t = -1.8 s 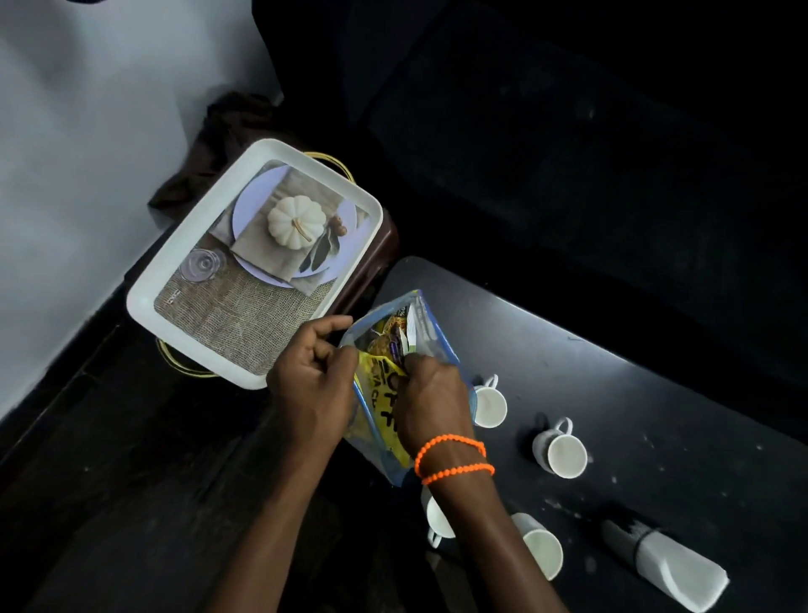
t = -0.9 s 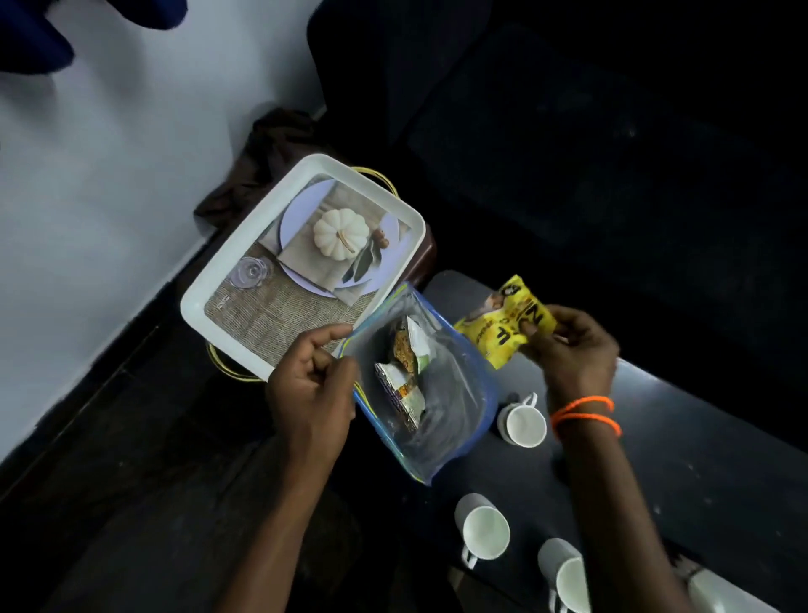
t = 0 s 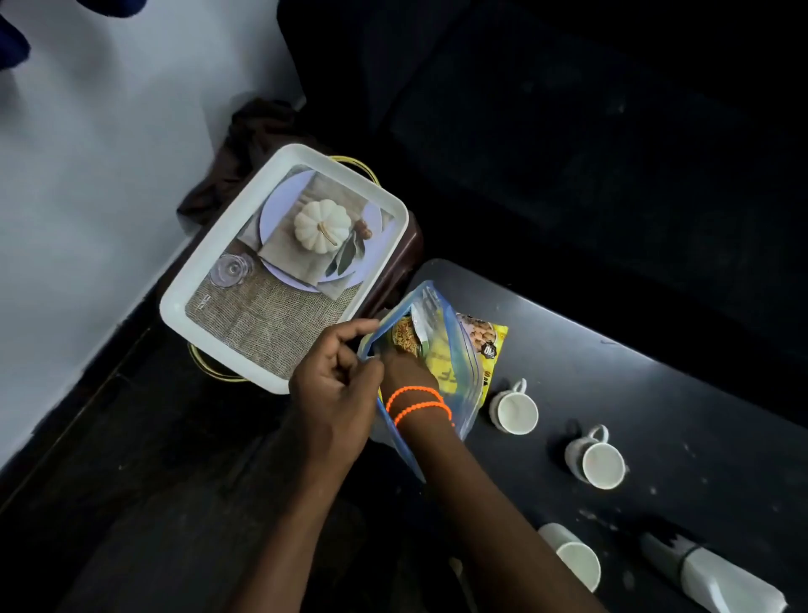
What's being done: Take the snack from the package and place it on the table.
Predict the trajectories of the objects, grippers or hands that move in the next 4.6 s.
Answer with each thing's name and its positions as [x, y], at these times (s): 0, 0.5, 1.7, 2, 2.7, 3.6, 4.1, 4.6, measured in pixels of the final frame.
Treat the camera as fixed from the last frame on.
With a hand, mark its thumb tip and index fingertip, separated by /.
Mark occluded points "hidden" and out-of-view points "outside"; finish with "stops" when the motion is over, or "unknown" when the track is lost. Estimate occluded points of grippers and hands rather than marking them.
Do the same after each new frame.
clear zip bag with blue seal: [427, 373] [401, 383] [427, 366] [400, 379] [324, 400] [487, 361] [562, 389] [683, 486]
dark maroon snack packet with pale back: [405, 358] [432, 323] [462, 308] stops
green snack packet: [409, 332] hidden hidden [376, 339] [419, 362] [419, 374] stops
left hand: [373, 360]/[377, 320] [343, 341]/[349, 307] [384, 346]/[391, 300] [365, 348]/[369, 313] [268, 361]/[280, 359] [531, 308]/[531, 338] [607, 386]/[629, 376] outside
right hand: [362, 367]/[376, 355] [426, 352]/[427, 317] [393, 341]/[405, 328] [371, 313]/[378, 297] [423, 369]/[427, 341] [536, 365]/[529, 368] [639, 492]/[714, 399] [800, 557]/outside

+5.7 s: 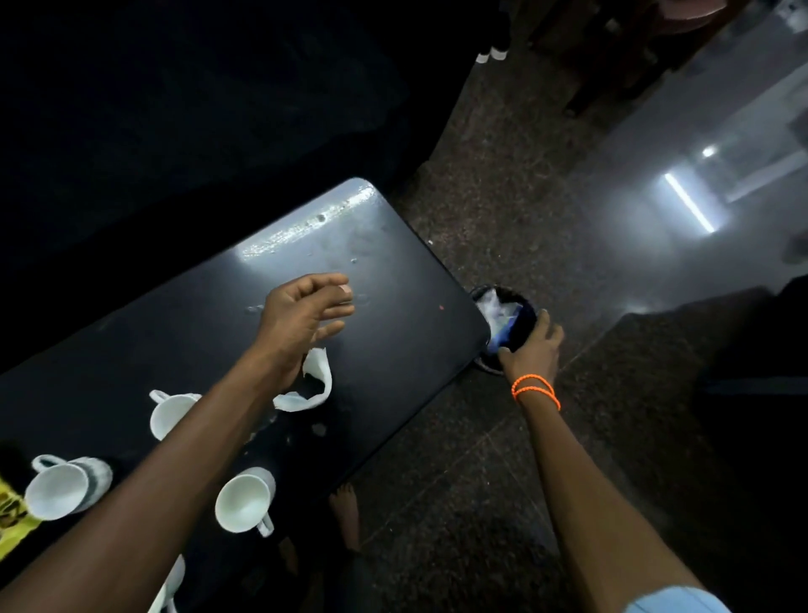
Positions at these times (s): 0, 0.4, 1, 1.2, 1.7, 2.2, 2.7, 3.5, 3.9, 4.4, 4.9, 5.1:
dark maroon snack packet with pale back: outside outside outside outside outside outside outside outside outside [145, 316] [183, 317] [179, 318]
green snack packet: outside outside outside outside outside [57, 364] [75, 368] [60, 373] stops
left hand: [347, 290]/[349, 282] [179, 301]/[177, 291] outside outside outside [31, 363]/[32, 350] [87, 376]/[53, 359] outside outside [108, 331]/[106, 317] [193, 340]/[176, 299] [190, 337]/[170, 300]
right hand: [499, 352]/[543, 315] [389, 284]/[423, 246] outside outside outside [83, 356]/[91, 326] [97, 380]/[94, 332] outside outside [184, 350]/[175, 319] [213, 339]/[188, 299] [205, 340]/[184, 300]

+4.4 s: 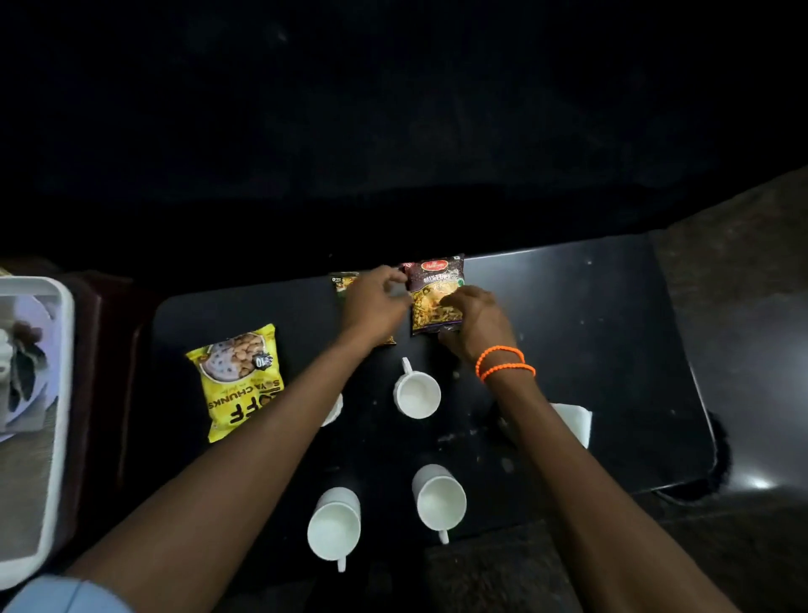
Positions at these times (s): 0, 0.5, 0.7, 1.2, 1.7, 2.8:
yellow soya chunks packet: [240, 382] [240, 382] [240, 382] [247, 381] [235, 370] [270, 329]
dark maroon snack packet with pale back: [436, 294] [452, 306] stops
left hand: [408, 295]/[407, 280] [449, 329]/[449, 285] [452, 327]/[446, 284] [251, 374]/[236, 333] [252, 381]/[229, 336] [280, 339]/[263, 291]
right hand: [445, 337]/[444, 303] [465, 336]/[459, 290] [459, 335]/[457, 290] [295, 335]/[290, 296] [291, 326]/[288, 308] [410, 297]/[422, 279]

